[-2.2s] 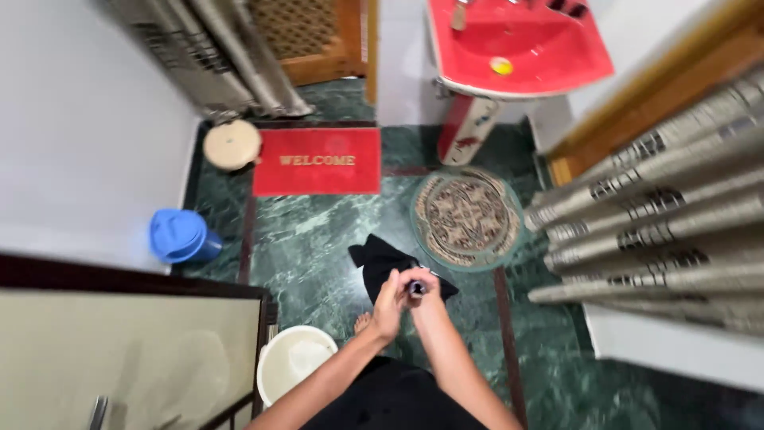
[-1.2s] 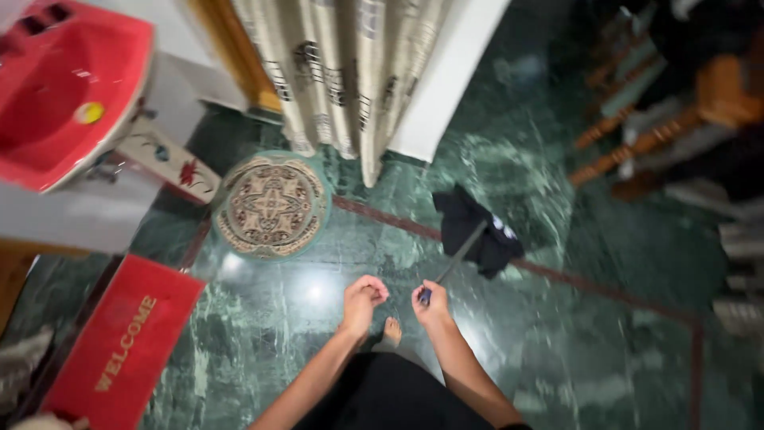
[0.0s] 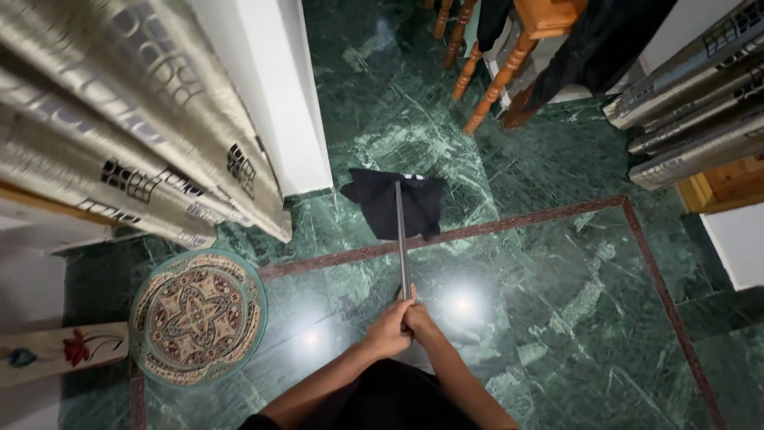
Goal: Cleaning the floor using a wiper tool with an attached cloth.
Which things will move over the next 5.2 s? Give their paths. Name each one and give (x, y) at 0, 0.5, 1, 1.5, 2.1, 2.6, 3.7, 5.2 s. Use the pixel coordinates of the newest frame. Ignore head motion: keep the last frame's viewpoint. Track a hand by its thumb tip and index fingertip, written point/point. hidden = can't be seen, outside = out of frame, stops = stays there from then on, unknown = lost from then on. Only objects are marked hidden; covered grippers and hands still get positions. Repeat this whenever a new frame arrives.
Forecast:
long-handled floor wiper with black cloth: (399, 211) (398, 136) (389, 50) outside outside outside outside (459, 89)
left hand: (412, 337)/(411, 302) (426, 224)/(420, 201) (424, 106)/(417, 82) outside outside outside outside (394, 2)/(400, 20)
right hand: (400, 307)/(398, 318) (415, 230)/(409, 236) (410, 138)/(405, 143) (376, 30)/(378, 37) outside outside outside (391, 45)/(393, 52)

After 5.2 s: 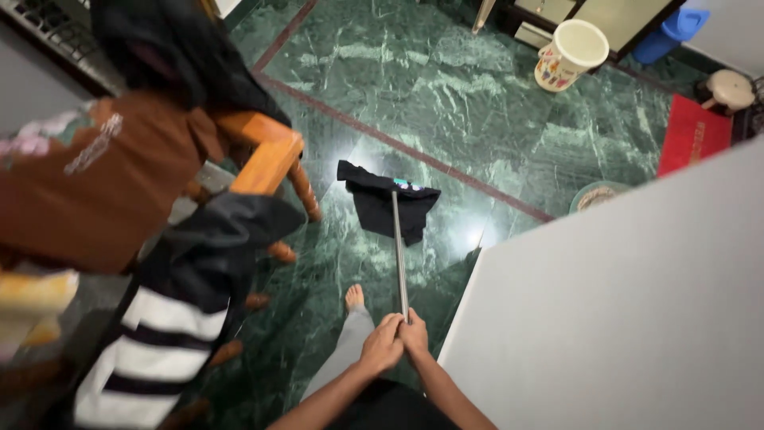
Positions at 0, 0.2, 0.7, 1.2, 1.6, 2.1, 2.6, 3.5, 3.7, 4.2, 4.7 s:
long-handled floor wiper with black cloth: (395, 213) (394, 179) (411, 106) (440, 38) outside outside outside outside outside outside outside
left hand: (397, 339)/(400, 318) (399, 296)/(401, 269) (410, 200)/(410, 187) (447, 114)/(446, 107) (455, 67)/(458, 67) outside outside outside outside outside outside
right hand: (399, 321)/(399, 315) (401, 272)/(408, 270) (407, 186)/(411, 189) (438, 108)/(440, 110) (449, 52)/(452, 56) outside outside outside outside outside outside

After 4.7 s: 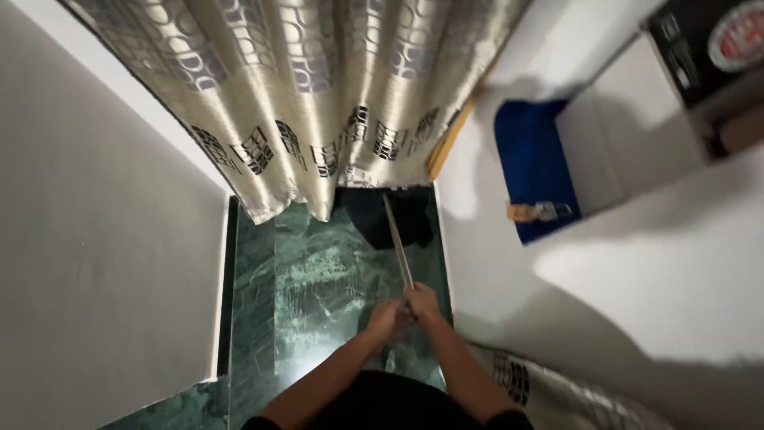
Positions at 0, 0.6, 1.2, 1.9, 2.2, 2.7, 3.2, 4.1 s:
long-handled floor wiper with black cloth: (392, 222) (357, 151) (276, 130) (311, 209) (337, 310) (377, 389) (315, 418) outside
left hand: (398, 302)/(408, 309) (375, 225)/(372, 230) (383, 193)/(386, 196) (422, 227)/(427, 230) (444, 268)/(452, 271) (466, 295)/(472, 294) (418, 324)/(425, 325) (288, 419)/(290, 414)
right hand: (406, 287)/(404, 289) (363, 215)/(371, 225) (367, 199)/(353, 191) (412, 242)/(415, 238) (442, 289)/(437, 283) (465, 318)/(462, 311) (412, 343)/(413, 340) outside

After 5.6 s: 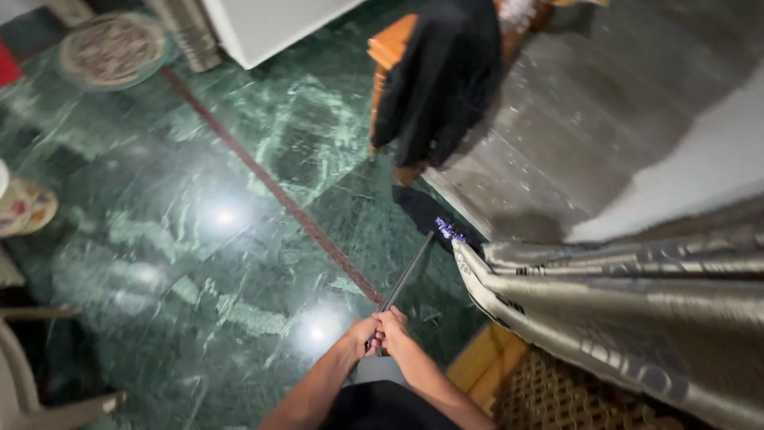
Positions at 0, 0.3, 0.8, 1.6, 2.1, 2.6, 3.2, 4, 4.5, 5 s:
long-handled floor wiper with black cloth: (434, 223) (355, 216) (221, 279) (168, 234) (108, 172) (65, 122) outside outside outside outside
left hand: (385, 326)/(381, 330) (362, 329)/(359, 337) (289, 387)/(301, 386) (247, 334)/(252, 319) (221, 221)/(203, 216) (182, 171)/(167, 166) (79, 105)/(69, 108) outside outside outside
right hand: (374, 314)/(381, 307) (347, 326)/(351, 312) (294, 378)/(292, 397) (260, 324)/(262, 330) (219, 230)/(219, 229) (172, 180)/(172, 180) (83, 124)/(84, 124) outside outside outside

